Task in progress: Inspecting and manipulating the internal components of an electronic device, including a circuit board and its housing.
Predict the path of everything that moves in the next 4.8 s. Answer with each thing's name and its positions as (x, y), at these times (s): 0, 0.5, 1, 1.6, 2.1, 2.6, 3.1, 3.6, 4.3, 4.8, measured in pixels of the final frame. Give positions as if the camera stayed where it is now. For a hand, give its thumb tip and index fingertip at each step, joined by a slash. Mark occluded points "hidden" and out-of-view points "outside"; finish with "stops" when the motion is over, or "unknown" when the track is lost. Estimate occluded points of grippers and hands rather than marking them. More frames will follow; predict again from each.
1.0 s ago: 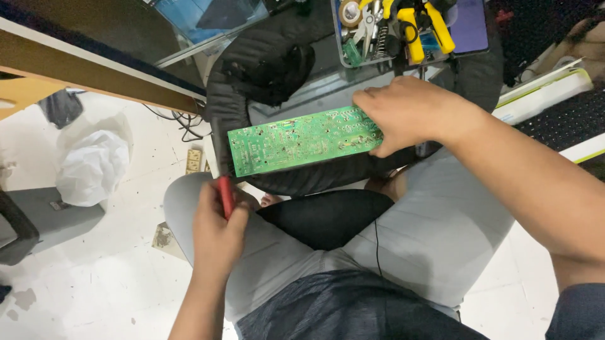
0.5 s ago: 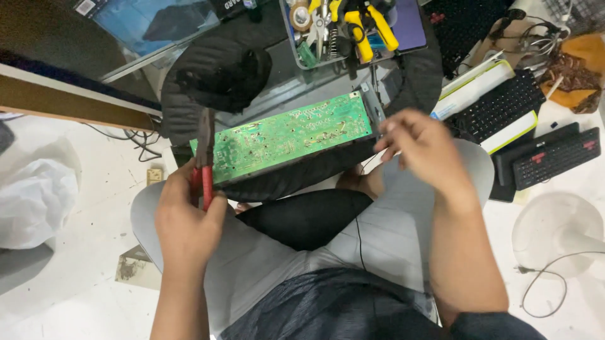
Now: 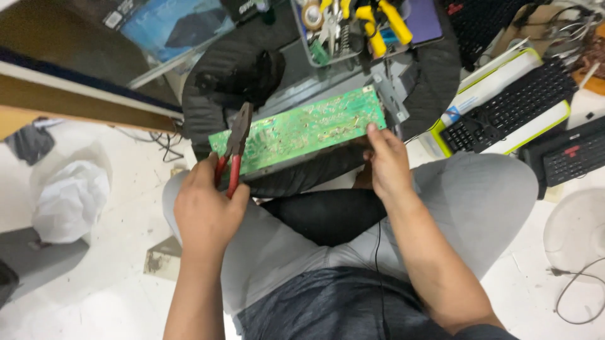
red-handled pliers: (234, 149) (240, 158) (244, 162) (227, 114) (242, 127) (250, 123) (268, 121) (251, 119) (262, 109) (264, 106)
left hand: (241, 188)/(217, 157) (245, 196)/(228, 171) (225, 193)/(218, 160) (212, 128)/(204, 116) (220, 147)/(225, 96) (218, 125)/(251, 90) (230, 130)/(275, 107) (235, 111)/(249, 99) (242, 83)/(263, 77) (245, 78)/(258, 77)
right hand: (371, 127)/(370, 138) (357, 134)/(366, 126) (358, 127)/(365, 117) (359, 130)/(366, 118) (357, 128)/(364, 113) (356, 127)/(362, 113) (354, 135)/(358, 125) (357, 133)/(362, 122) (360, 122)/(363, 112) (359, 126)/(363, 114)

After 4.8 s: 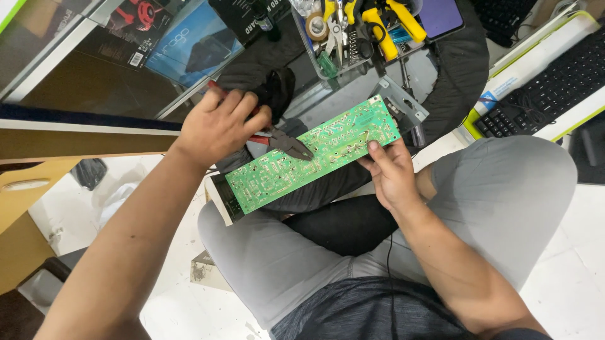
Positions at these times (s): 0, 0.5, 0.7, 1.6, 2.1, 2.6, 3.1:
red-handled pliers: (270, 136) (269, 141) (269, 143) (267, 132) (178, 224) (266, 246) (247, 260)
left hand: (249, 112)/(262, 108) (249, 120)/(257, 117) (249, 121)/(258, 118) (248, 121)/(251, 104) (215, 250)/(210, 223) (284, 271)/(285, 248) (269, 286)/(256, 247)
right hand: (371, 142)/(376, 128) (361, 148)/(378, 126) (362, 153)/(380, 131) (366, 164)/(379, 127) (361, 190)/(366, 180) (302, 195)/(273, 152) (301, 193)/(275, 147)

